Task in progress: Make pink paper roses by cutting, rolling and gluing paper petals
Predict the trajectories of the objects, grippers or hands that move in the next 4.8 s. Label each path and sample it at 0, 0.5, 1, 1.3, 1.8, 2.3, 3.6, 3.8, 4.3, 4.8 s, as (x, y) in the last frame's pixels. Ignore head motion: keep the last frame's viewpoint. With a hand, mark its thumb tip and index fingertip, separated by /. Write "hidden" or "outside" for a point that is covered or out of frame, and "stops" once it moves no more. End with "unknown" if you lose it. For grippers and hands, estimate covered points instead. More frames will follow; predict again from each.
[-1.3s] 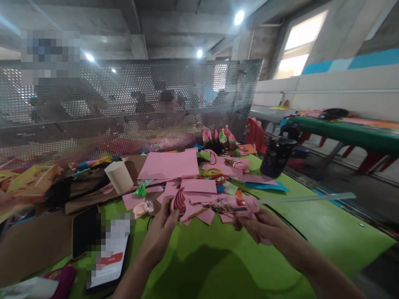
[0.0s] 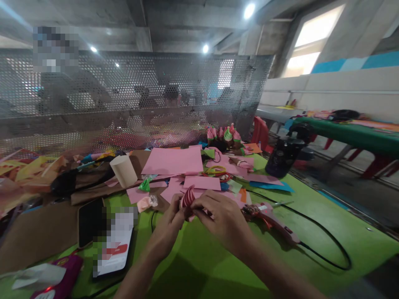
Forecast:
left hand: (188, 205)/(189, 206) (187, 205)/(189, 203) (186, 205)/(188, 203) (185, 203)/(188, 201) (186, 206)/(189, 203) (187, 207)/(189, 206) (187, 207)/(189, 204) (188, 205)/(190, 206) (192, 214)/(189, 205) (195, 213)/(194, 204)

